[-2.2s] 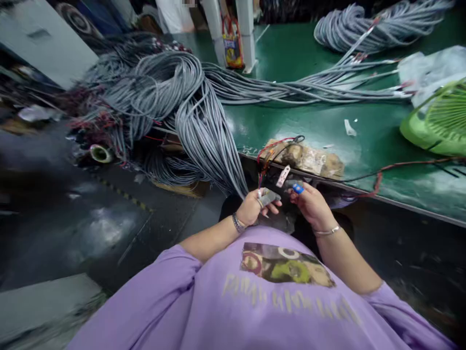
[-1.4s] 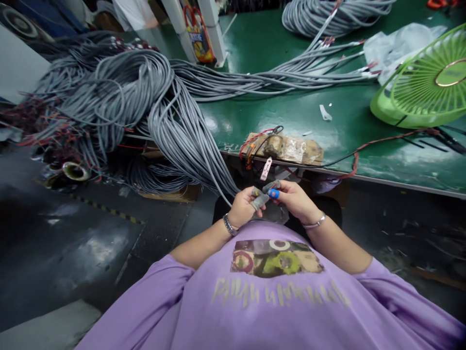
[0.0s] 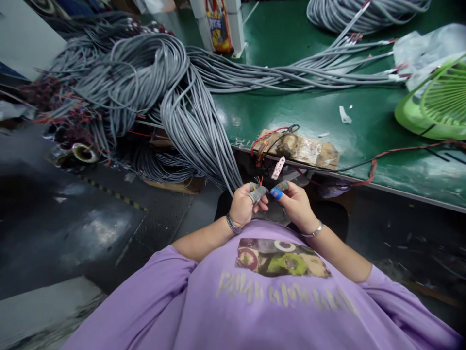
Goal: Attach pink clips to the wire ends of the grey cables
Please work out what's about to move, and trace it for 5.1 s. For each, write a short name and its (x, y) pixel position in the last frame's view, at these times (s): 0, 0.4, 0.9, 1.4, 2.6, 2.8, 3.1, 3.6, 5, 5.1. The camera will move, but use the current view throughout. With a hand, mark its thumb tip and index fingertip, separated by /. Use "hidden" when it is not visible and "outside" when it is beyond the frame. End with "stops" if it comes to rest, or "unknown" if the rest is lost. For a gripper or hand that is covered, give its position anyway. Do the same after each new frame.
grey cable with coloured wire ends: (258, 193) (263, 198) (265, 198) (263, 195) (267, 196) (265, 192) (265, 191) (266, 191) (268, 197) (268, 196)
left hand: (267, 187)/(262, 194) (273, 197)/(266, 200) (276, 197)/(266, 198) (273, 192)/(268, 200) (275, 193)/(269, 196) (271, 190)/(266, 191) (271, 188)/(268, 191) (273, 190)/(269, 192) stops
right hand: (271, 191)/(276, 194) (266, 193)/(271, 190) (269, 190)/(271, 191) (269, 187)/(272, 189) (284, 161)/(273, 173) (285, 161)/(280, 174) (288, 152)/(273, 166) (297, 152)/(275, 170) (296, 154)/(275, 168) (289, 155)/(275, 168)

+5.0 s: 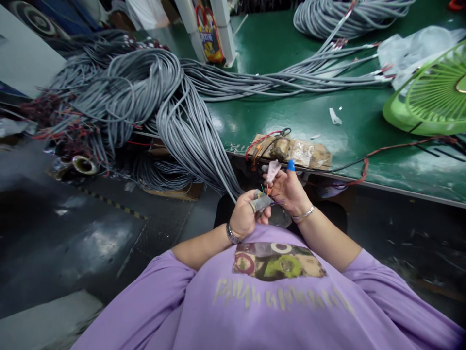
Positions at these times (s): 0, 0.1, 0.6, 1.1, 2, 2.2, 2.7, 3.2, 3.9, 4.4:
left hand: (271, 198)/(263, 203) (270, 195)/(263, 201) (270, 189)/(264, 195) (270, 193)/(264, 199) (272, 196)/(269, 203) (273, 198)/(271, 206) (271, 190)/(270, 198) (272, 189)/(272, 197) (269, 188)/(267, 196) (271, 186)/(270, 194)
right hand: (289, 156)/(270, 171) (282, 158)/(269, 171) (282, 160)/(270, 174) (288, 158)/(270, 172) (274, 199)/(271, 193) (270, 197)/(270, 194) (277, 163)/(272, 177) (283, 153)/(270, 170) (277, 164)/(271, 175) (285, 158)/(262, 174)

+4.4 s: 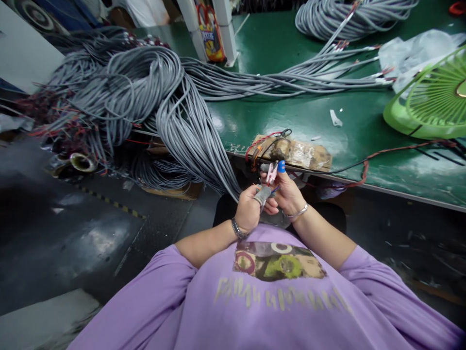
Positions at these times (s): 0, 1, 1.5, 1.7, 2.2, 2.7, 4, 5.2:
grey cable with coloured wire ends: (264, 194) (264, 202) (266, 207) (265, 202) (263, 202) (261, 202) stops
left hand: (271, 187)/(269, 195) (273, 196)/(269, 205) (279, 207)/(273, 214) (274, 202)/(269, 208) (273, 200)/(268, 205) (271, 198)/(268, 203) (269, 194)/(266, 201) (262, 195)/(260, 200)
right hand: (285, 159)/(262, 175) (276, 189)/(275, 193) (268, 199)/(268, 197) (270, 189)/(269, 190) (265, 194)/(269, 195) (262, 194)/(267, 194) (271, 185)/(274, 190) (284, 177)/(278, 186)

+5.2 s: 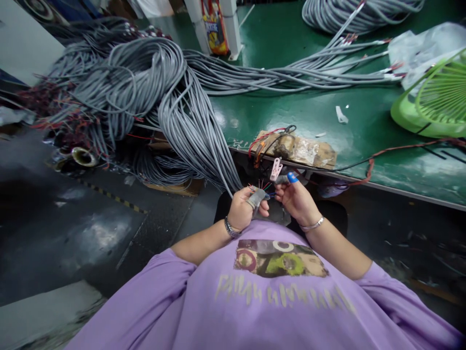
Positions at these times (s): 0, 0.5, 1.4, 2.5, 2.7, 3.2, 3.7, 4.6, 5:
left hand: (265, 191)/(263, 197) (273, 189)/(271, 195) (273, 192)/(270, 199) (272, 191)/(268, 198) (271, 190)/(267, 198) (269, 188)/(267, 195) (269, 191)/(269, 199) (272, 187)/(270, 196) (274, 185)/(272, 192)
right hand: (287, 174)/(280, 182) (285, 160)/(275, 174) (288, 155)/(273, 169) (293, 155)/(272, 170) (287, 158)/(273, 170) (284, 172)/(269, 181) (270, 186)/(270, 188) (285, 159)/(273, 174) (287, 154)/(270, 170)

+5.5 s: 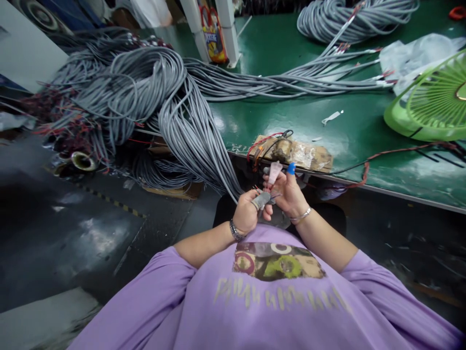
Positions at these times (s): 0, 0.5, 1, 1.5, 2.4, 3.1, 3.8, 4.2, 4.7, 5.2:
left hand: (270, 192)/(268, 202) (271, 199)/(268, 208) (275, 201)/(271, 209) (269, 187)/(268, 195) (278, 204)/(272, 209) (276, 200)/(273, 206) (269, 196)/(268, 203) (267, 194)/(266, 201) (267, 193)/(265, 201) (273, 186)/(272, 194)
right hand: (294, 161)/(269, 173) (271, 192)/(273, 192) (284, 174)/(278, 184) (285, 158)/(270, 172) (268, 194)/(270, 195) (269, 196)/(271, 195) (269, 193)/(272, 193) (269, 192)/(273, 195) (284, 177)/(277, 187) (287, 161)/(273, 176)

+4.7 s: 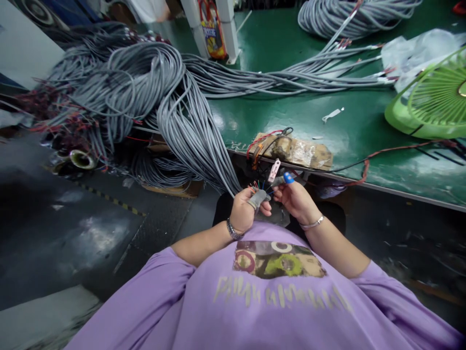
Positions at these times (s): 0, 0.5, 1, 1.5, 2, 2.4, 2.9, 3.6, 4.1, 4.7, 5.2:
grey cable with coloured wire ends: (260, 196) (264, 192) (264, 193) (263, 191) (265, 188) (264, 190) (262, 188) (265, 190) (252, 191) (246, 207) (246, 207)
left hand: (266, 190)/(264, 198) (273, 184)/(271, 192) (272, 187)/(270, 195) (270, 189)/(267, 193) (270, 189)/(264, 194) (268, 191)/(264, 195) (265, 187)/(258, 194) (268, 189)/(258, 198) (258, 184)/(256, 190) (260, 171)/(258, 164) (260, 105)/(256, 90)
right hand: (284, 174)/(276, 185) (287, 159)/(272, 174) (288, 155)/(270, 170) (283, 160)/(271, 173) (281, 155)/(270, 167) (288, 158)/(269, 171) (280, 161)/(270, 174) (284, 154)/(272, 167) (289, 165)/(281, 176) (335, 151)/(327, 151) (322, 149)/(317, 147)

